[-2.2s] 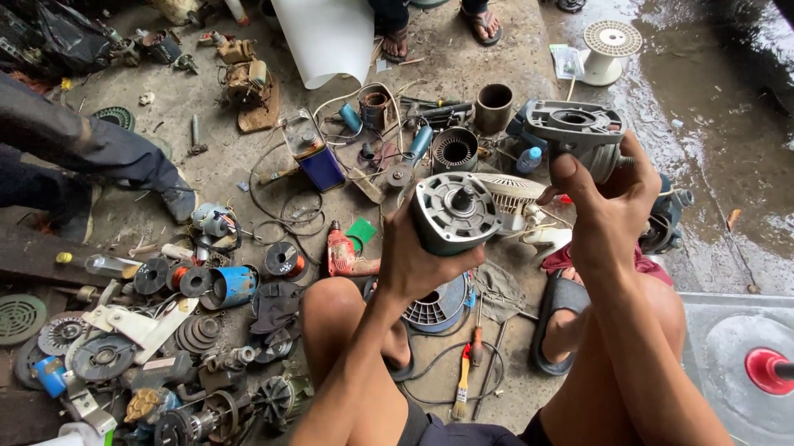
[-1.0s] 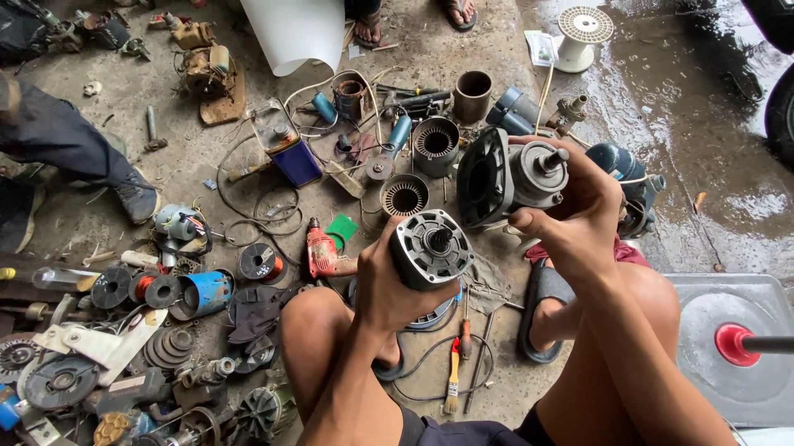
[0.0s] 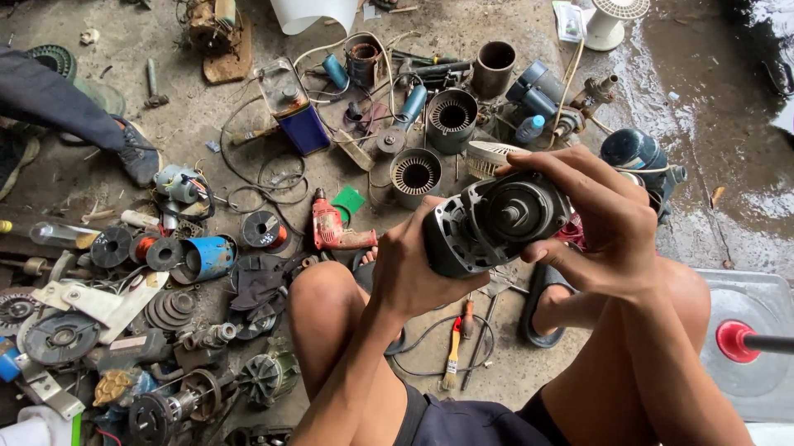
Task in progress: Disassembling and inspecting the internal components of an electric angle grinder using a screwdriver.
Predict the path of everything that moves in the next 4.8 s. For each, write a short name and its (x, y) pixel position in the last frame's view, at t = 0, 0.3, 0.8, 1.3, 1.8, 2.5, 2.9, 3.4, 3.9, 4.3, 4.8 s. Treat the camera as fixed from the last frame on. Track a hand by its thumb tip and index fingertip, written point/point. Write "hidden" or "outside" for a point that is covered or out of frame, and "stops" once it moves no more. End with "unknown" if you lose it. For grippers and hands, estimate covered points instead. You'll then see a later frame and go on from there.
teal angle grinder motor body: (454, 238) (455, 238) (455, 238) (445, 246) (416, 250) (382, 239) (375, 245) (370, 246) (406, 225) (399, 243) (389, 249)
grey metal grinder gear head: (515, 213) (514, 211) (516, 213) (498, 237) (479, 275) (493, 265) (494, 272) (482, 271) (581, 237) (472, 252) (467, 250)
left hand: (481, 268)/(454, 208) (480, 270)/(453, 212) (479, 272)/(452, 211) (481, 262)/(457, 208) (475, 275)/(455, 225) (454, 235)/(421, 208) (429, 228)/(413, 219) (428, 232)/(405, 223) (432, 230)/(392, 190) (453, 256)/(422, 207) (458, 262)/(429, 207)
right hand: (513, 255)/(520, 156) (511, 256)/(523, 158) (507, 256)/(521, 162) (500, 279)/(506, 191) (509, 297)/(483, 252) (504, 294)/(482, 205) (472, 284)/(468, 213) (455, 293)/(477, 212) (561, 287)/(609, 199) (494, 319)/(490, 253) (483, 318)/(477, 244)

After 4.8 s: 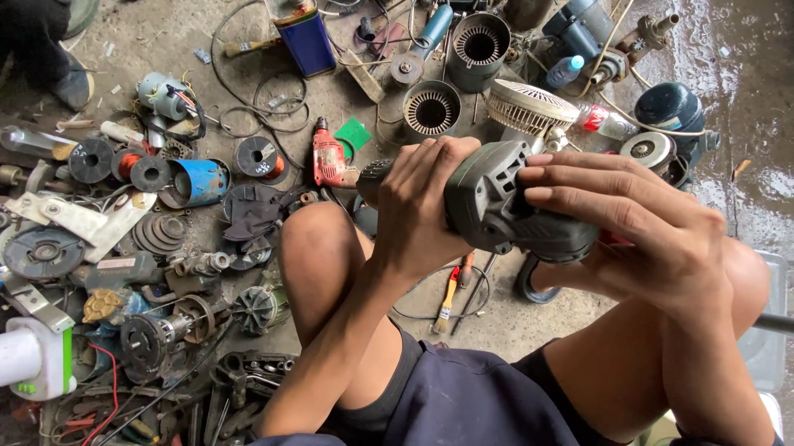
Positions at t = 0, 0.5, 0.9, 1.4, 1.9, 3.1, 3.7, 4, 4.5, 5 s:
teal angle grinder motor body: (422, 192) (450, 183) (471, 206) (475, 213) (487, 177) (487, 199) (487, 199) (480, 212) (490, 244) (494, 246)
grey metal grinder gear head: (521, 204) (526, 175) (516, 142) (534, 148) (576, 124) (533, 153) (532, 154) (535, 164) (550, 174) (551, 167)
left hand: (500, 215)/(481, 145) (509, 218)/(474, 149) (516, 217)/(491, 169) (525, 230)/(509, 175) (513, 208)/(475, 140) (514, 229)/(489, 177) (512, 232)/(494, 166) (523, 235)/(505, 172) (536, 259)/(530, 201) (539, 258)/(535, 205)
right hand: (525, 282)/(539, 198) (550, 191)/(574, 118) (531, 179)/(556, 92) (521, 200)/(542, 95) (532, 161)/(643, 74) (508, 188)/(559, 113) (524, 197)/(550, 114) (539, 220)/(541, 115) (565, 209)/(558, 120) (567, 200)/(560, 115)

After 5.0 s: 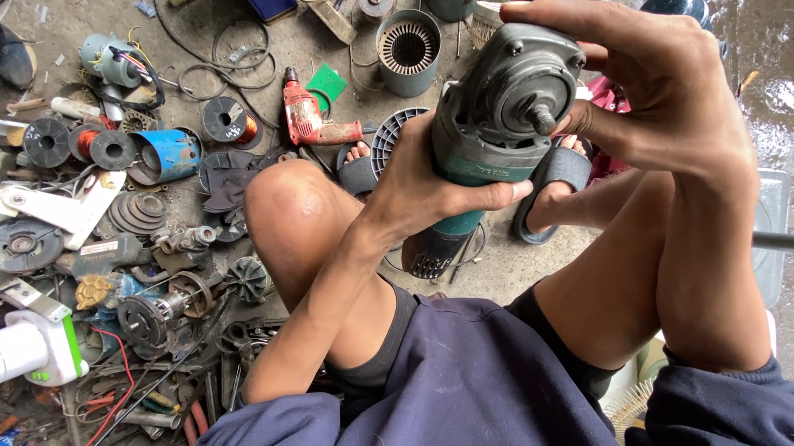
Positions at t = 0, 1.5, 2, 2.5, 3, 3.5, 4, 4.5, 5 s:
teal angle grinder motor body: (464, 188) (482, 160) (473, 205) (444, 235) (508, 201) (383, 103) (351, 110) (423, 87) (517, 223)
grey metal grinder gear head: (521, 87) outside (458, 24) (371, 60) outside outside (572, 2) outside (641, 152)
left hand: (514, 196)/(508, 135) (374, 20)/(531, 73) (402, 61)/(544, 105) (373, 99)/(527, 115) (369, 125)/(544, 118) (231, 64)/(349, 37) (228, 64)/(324, 40) (485, 133)/(392, 10) (537, 269)/(540, 120)
right hand: (543, 125)/(526, 16) outside/(450, 13) (546, 21)/outside outside outside outside outside outside (685, 211)/(611, 57)

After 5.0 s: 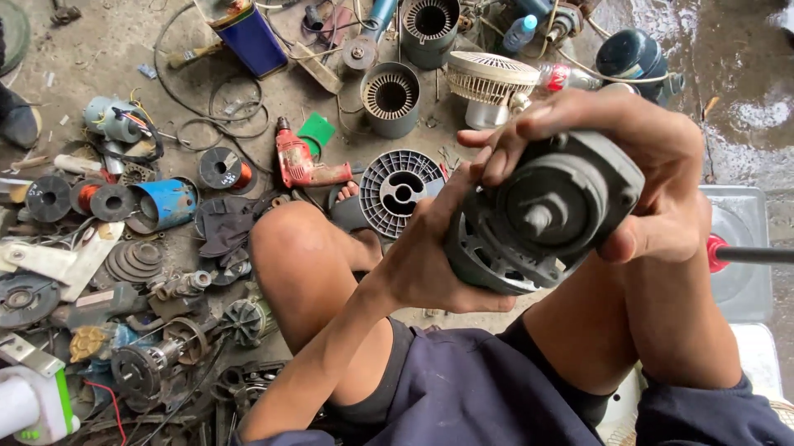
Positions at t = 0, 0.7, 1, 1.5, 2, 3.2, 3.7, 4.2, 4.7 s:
teal angle grinder motor body: (486, 254) (463, 265) (446, 246) (318, 209) (322, 206) (314, 217) (318, 202) (350, 211) (347, 200)
grey metal grinder gear head: (564, 198) (519, 231) (471, 204) (185, 138) (219, 160) (368, 221) (370, 210) (413, 211) (405, 199)
left hand: (509, 296)/(499, 163) (514, 339)/(519, 206) (501, 277)/(482, 171) (181, 196)/(296, 145) (277, 193)/(288, 133) (407, 255)/(335, 152) (437, 272)/(331, 147) (439, 239)/(361, 155) (445, 248)/(362, 145)
right hand: (602, 246)/(534, 122) (581, 276)/(518, 209) (620, 162)/(539, 54) (472, 120)/(477, 101) (430, 140)/(429, 135) (432, 142)/(427, 139) (493, 232)/(491, 212) (483, 239)/(479, 218) (489, 214)/(478, 208)

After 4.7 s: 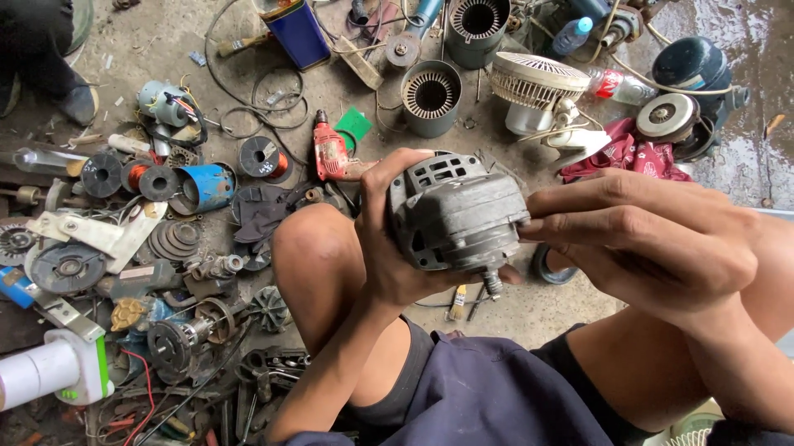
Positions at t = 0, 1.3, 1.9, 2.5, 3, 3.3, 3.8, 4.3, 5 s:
teal angle grinder motor body: (399, 213) (435, 247) (448, 238) (410, 228) (371, 228) (371, 217) (380, 223) (379, 223) (378, 229)
grey metal grinder gear head: (459, 217) (442, 168) (435, 146) (367, 139) (449, 246) (475, 272) (507, 293) (515, 294) (503, 276)
small dark screw: (521, 223) (488, 179) (477, 169) (413, 150) hidden hidden hidden hidden hidden
left hand: (496, 270)/(419, 159) (478, 244)/(418, 125) (451, 189)/(429, 144) (408, 188)/(340, 121) (427, 237)/(405, 176) (458, 267)/(429, 202) (494, 250)/(453, 204) (498, 257)/(469, 202) (488, 245)/(458, 197)
right hand: (549, 240)/(539, 234) (505, 196)/(513, 189) (491, 168)/(489, 162) (474, 146)/(483, 144) (475, 173)/(482, 173) (489, 90)/(475, 65) (474, 260)/(463, 247) (505, 279)/(481, 261) (473, 243)/(479, 224)

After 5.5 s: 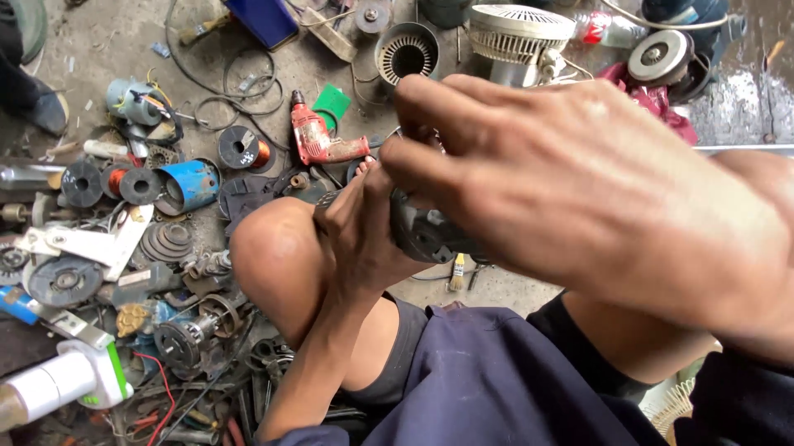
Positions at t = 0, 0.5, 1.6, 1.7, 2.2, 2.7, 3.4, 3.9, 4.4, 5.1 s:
teal angle grinder motor body: (354, 211) (354, 216) (356, 226) (357, 226) (404, 239) (418, 256) (441, 251) (438, 252) (444, 256) (435, 250)
grey metal grinder gear head: (432, 229) (429, 213) (441, 219) (440, 220) (437, 190) (425, 177) (418, 166) (422, 169) (446, 176) (446, 162)
left hand: (449, 201)/(402, 159) (454, 195)/(411, 148) (474, 221)/(434, 171) (474, 221)/(432, 164) (495, 253)/(424, 144) (471, 208)/(414, 135) (472, 204)/(404, 129) (478, 211)/(404, 127) (500, 249)/(426, 132) (495, 225)/(439, 146)
right hand: (449, 193)/(425, 147) (470, 196)/(458, 153) (442, 205)/(425, 159) (442, 205)/(423, 151) (504, 202)/(512, 179) (481, 196)/(484, 180) (493, 194)/(496, 174) (486, 195)/(498, 193) (481, 217)/(464, 119) (474, 190)/(465, 98)

